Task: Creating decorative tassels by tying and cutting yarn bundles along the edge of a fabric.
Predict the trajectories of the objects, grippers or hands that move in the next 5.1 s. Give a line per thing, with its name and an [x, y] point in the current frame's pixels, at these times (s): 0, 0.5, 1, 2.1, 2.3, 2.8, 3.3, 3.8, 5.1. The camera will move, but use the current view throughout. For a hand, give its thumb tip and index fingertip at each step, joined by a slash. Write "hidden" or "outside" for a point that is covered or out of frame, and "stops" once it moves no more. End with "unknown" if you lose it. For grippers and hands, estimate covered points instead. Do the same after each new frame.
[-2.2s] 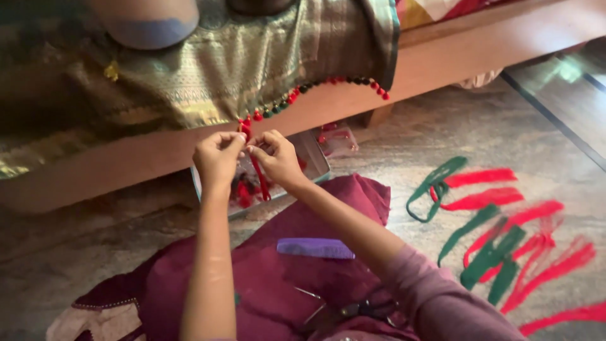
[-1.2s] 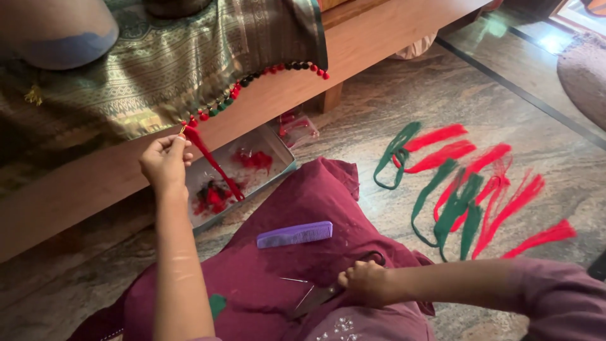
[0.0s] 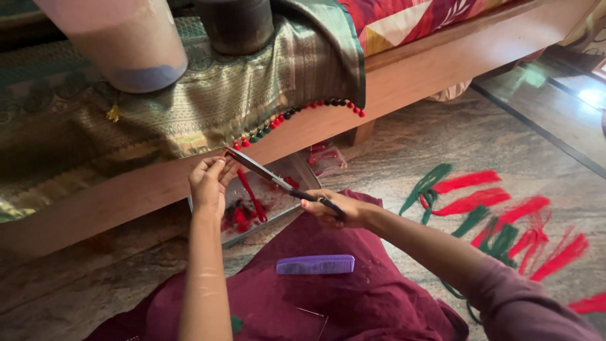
black-handled scissors: [294, 191] [290, 190] [300, 194] [302, 168] [300, 159] [288, 151] [290, 149] [290, 149] [352, 322]
red yarn bundle: [250, 190] [246, 190] [250, 188] [248, 201] [244, 200] [246, 196] [243, 195] [243, 193] [232, 200]
left hand: [220, 159]/[223, 160] [219, 160]/[221, 160] [217, 173]/[210, 171] [231, 166]/[240, 168] [231, 167]/[240, 167] [232, 165]/[242, 164] [234, 166]/[245, 165] [232, 164]/[241, 163] [212, 174]/[222, 171]
right hand: [304, 202]/[312, 208] [300, 206]/[307, 209] [311, 213]/[320, 215] [325, 191]/[335, 172] [323, 186]/[334, 164] [316, 164]/[324, 149] [321, 161]/[324, 147] [322, 167]/[323, 148] [306, 275]/[301, 258]

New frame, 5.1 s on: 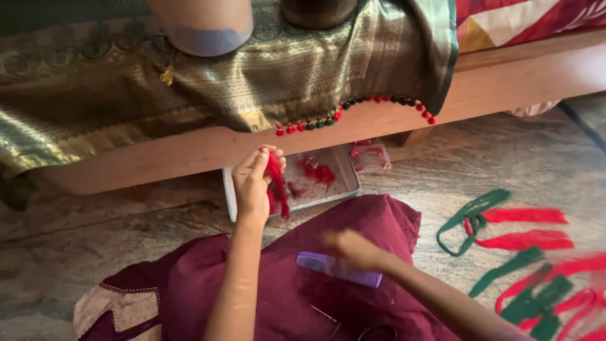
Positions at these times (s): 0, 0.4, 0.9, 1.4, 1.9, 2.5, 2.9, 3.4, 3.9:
red yarn bundle: [277, 183] [262, 199] [370, 237] [299, 272] [294, 277] stops
left hand: [262, 151]/[273, 149] [222, 147]/[232, 144] [243, 169]/[247, 169] [252, 155]/[248, 150] [293, 144]/[294, 136] [290, 140]/[290, 136] [291, 140]/[294, 137] [267, 131]/[288, 126] [274, 133]/[284, 130]
right hand: [332, 272]/[331, 253] [314, 249]/[315, 249] [407, 246]/[404, 248] [305, 299]/[298, 295] [304, 296]/[304, 294] [312, 188]/[309, 188] [305, 142]/[303, 143] [347, 130]/[334, 133] [377, 112]/[362, 117]

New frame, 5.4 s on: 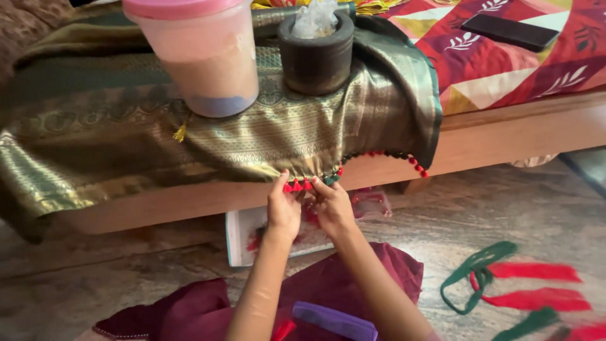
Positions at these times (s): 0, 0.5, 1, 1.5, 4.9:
green and gold saree: [237, 135] [239, 130] [238, 132] [247, 132] [222, 127]
left hand: [284, 173]/[295, 174] [307, 173]/[307, 175] [319, 180]/[324, 183] [319, 175]/[323, 182] [229, 261]/[234, 256]
right hand: [317, 180]/[317, 181] [352, 199]/[352, 197] [421, 164]/[424, 159] [464, 156]/[462, 151] outside/[383, 219]

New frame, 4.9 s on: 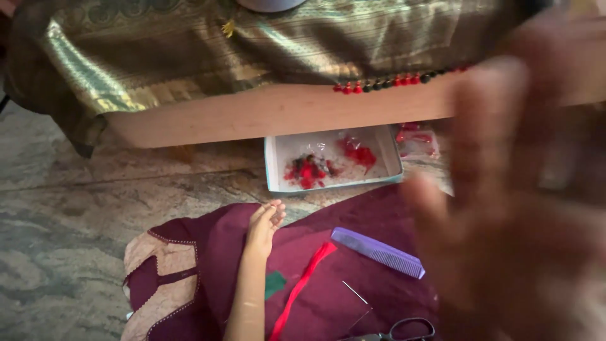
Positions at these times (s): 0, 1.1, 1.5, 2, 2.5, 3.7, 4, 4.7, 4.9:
short dark green yarn tuft: [275, 283] [357, 225] [363, 220] [366, 179] [359, 165] [352, 150] [346, 153] [352, 158] [357, 155]
green and gold saree: [275, 43] [275, 43] [275, 43] [294, 50] [297, 48] [301, 41] [303, 45] stops
left hand: [272, 207]/[276, 203] [298, 172]/[302, 170] [329, 102]/[338, 101] [351, 119]/[351, 122] [335, 118]/[335, 124] [338, 116]/[340, 121] [337, 119]/[334, 130] [340, 119]/[340, 129] [339, 120]/[331, 136]

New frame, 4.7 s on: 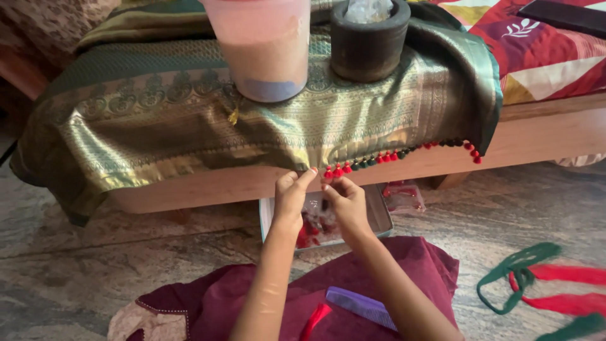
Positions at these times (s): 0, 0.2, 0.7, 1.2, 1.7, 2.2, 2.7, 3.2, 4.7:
short dark green yarn tuft: [325, 204] [330, 200] [322, 199] [320, 199] [316, 182] [318, 185] [317, 168] [326, 174] [318, 166]
left hand: [312, 169]/[313, 177] [312, 169]/[304, 184] [309, 168]/[300, 183] [309, 169]/[305, 181] [307, 167]/[309, 172] [310, 152]/[318, 166] [316, 163]/[312, 168] [321, 158]/[326, 152] [308, 160]/[322, 154]
right hand: [324, 185]/[323, 183] [327, 183]/[326, 181] [321, 181]/[321, 180] [320, 180]/[318, 177] [321, 173]/[323, 161] [327, 165]/[320, 169] [331, 162]/[327, 161] [328, 144]/[327, 141] [330, 124]/[330, 120]

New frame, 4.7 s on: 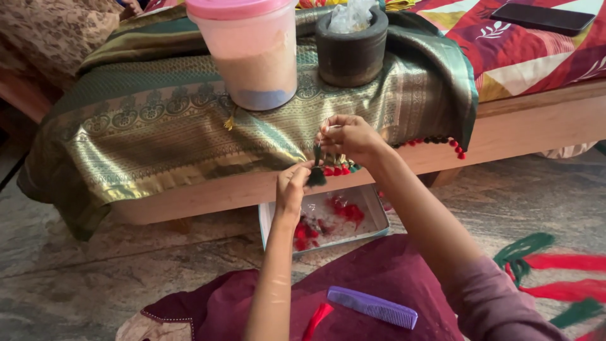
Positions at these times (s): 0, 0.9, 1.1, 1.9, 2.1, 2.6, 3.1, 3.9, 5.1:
purple comb: [372, 307] [372, 307] [372, 307] [372, 307] [372, 307] [372, 307] [364, 214] [371, 188] [388, 215]
short dark green yarn tuft: [316, 174] [321, 178] [319, 180] [319, 181] [328, 182] [325, 189] stops
left hand: [306, 169]/[319, 162] [315, 173]/[304, 176] [315, 175]/[304, 181] [310, 183]/[299, 177] [310, 178]/[308, 173] [321, 180]/[327, 186] [316, 179]/[321, 184] [317, 178]/[321, 182] [319, 178]/[325, 187]
right hand: [325, 132]/[325, 129] [336, 191]/[332, 189] [320, 208]/[319, 203] [320, 175]/[326, 187] [327, 186]/[331, 188] [336, 239]/[341, 238] [380, 231]/[374, 227] [360, 198]/[356, 183] [361, 208]/[350, 202]

